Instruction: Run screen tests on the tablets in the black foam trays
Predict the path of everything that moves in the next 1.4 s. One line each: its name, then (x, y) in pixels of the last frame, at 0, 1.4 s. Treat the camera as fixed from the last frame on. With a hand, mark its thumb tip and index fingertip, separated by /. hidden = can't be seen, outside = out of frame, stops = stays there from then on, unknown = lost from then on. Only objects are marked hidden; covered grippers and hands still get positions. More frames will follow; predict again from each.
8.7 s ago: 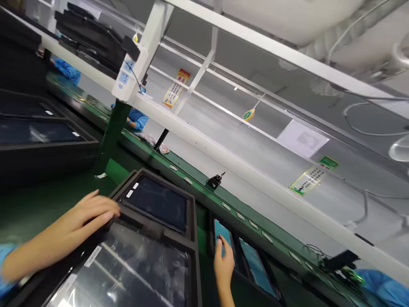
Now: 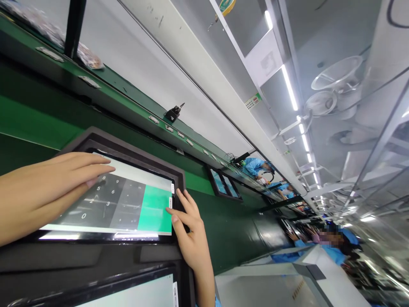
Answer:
left hand: (91, 182)/(112, 169) (80, 177)/(101, 155)

